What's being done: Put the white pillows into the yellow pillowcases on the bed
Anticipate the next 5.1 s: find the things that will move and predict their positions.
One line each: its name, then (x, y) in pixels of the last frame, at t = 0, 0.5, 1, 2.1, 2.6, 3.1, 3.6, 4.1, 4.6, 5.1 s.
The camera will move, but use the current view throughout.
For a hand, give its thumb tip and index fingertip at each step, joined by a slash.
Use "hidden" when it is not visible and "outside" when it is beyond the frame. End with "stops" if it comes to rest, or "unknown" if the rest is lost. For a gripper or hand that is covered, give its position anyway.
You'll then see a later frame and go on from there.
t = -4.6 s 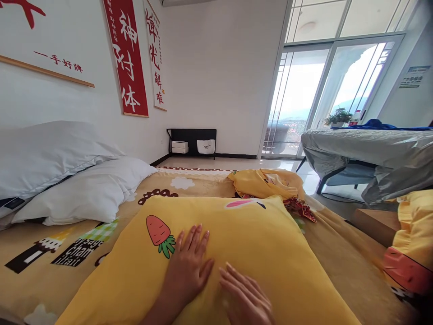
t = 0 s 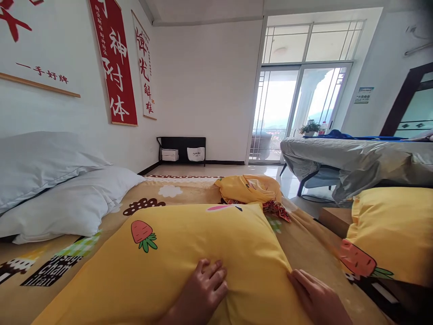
left hand: (226, 290)/(226, 284) (231, 279)/(231, 283) (230, 269)/(230, 269) (152, 248)/(156, 239) (145, 236)/(142, 241) (143, 228)/(143, 235) (144, 227)/(138, 232) (156, 244)/(160, 228) (158, 230)/(157, 237) (157, 218)/(156, 223)
right hand: (291, 281)/(290, 284) (266, 286)/(264, 281) (257, 269)/(257, 276) (263, 252)/(261, 250) (252, 239)/(258, 243) (257, 230)/(262, 237) (258, 228)/(264, 234) (246, 242)/(248, 241) (250, 230)/(256, 234) (248, 224)/(251, 230)

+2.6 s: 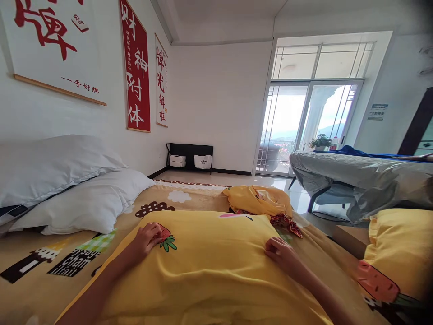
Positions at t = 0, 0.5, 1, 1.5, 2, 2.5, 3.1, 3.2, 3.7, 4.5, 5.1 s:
left hand: (162, 237)/(159, 241) (162, 229)/(161, 235) (163, 227)/(157, 232) (172, 245)/(175, 231) (175, 232)/(173, 239) (175, 220)/(174, 225) (185, 231)/(186, 238) (185, 228)/(185, 236) (182, 216)/(181, 221) (174, 224)/(175, 215) (169, 218)/(167, 220)
right hand: (265, 249)/(270, 254) (270, 241)/(275, 248) (272, 238)/(278, 245) (259, 252)/(261, 251) (264, 240)/(269, 245) (261, 234)/(264, 240) (257, 236)/(258, 239) (257, 236)/(258, 240) (263, 231)/(265, 237) (259, 238)/(262, 242) (257, 229)/(259, 230)

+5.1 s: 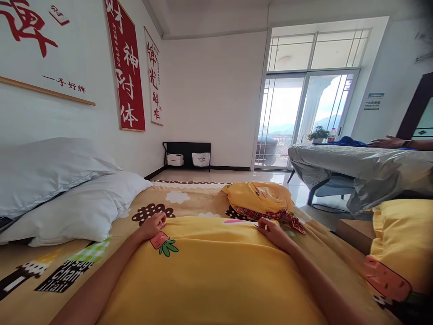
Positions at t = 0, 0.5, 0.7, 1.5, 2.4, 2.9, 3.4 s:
pillow in yellow carrot-print pillowcase: (208, 270) (208, 267) (208, 268) (217, 259) (222, 263) (220, 256) (231, 260)
left hand: (165, 223)/(163, 224) (164, 212)/(163, 214) (166, 210)/(165, 213) (136, 190)/(133, 189) (140, 243)/(135, 251) (139, 195)/(140, 195) (123, 190)/(116, 192)
right hand: (259, 229)/(261, 230) (261, 222)/(261, 223) (260, 220)/(260, 222) (325, 198)/(327, 198) (312, 238)/(306, 221) (314, 226)/(307, 211) unknown

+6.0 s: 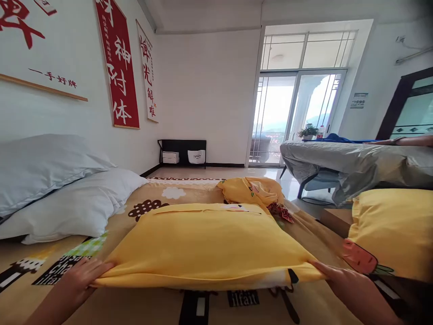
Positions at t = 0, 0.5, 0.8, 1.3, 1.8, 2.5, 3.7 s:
pillow in yellow carrot-print pillowcase: (208, 246) (210, 258) (210, 264) stops

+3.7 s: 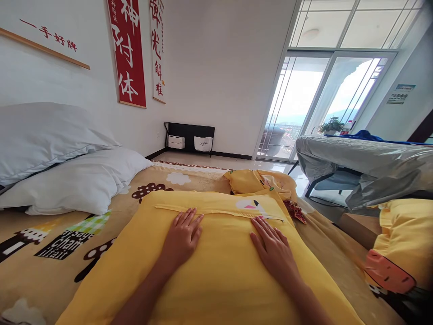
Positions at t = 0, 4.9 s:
pillow in yellow carrot-print pillowcase: (215, 259) (223, 237)
left hand: (199, 228)/(203, 215) (125, 178)/(130, 181)
right hand: (252, 234)/(251, 219) (345, 237)/(337, 231)

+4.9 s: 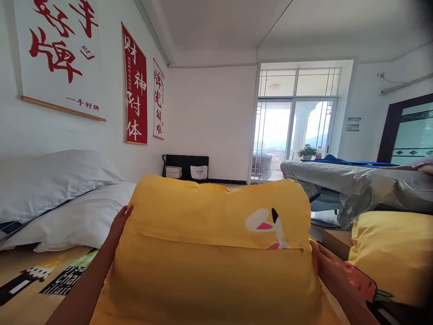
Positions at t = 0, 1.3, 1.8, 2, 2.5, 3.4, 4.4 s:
left hand: (138, 207)/(139, 209) (87, 171)/(90, 184) (97, 182)/(97, 196) (103, 179)/(101, 193) (169, 198)/(172, 182) (189, 194)/(178, 205) (125, 196)/(116, 200)

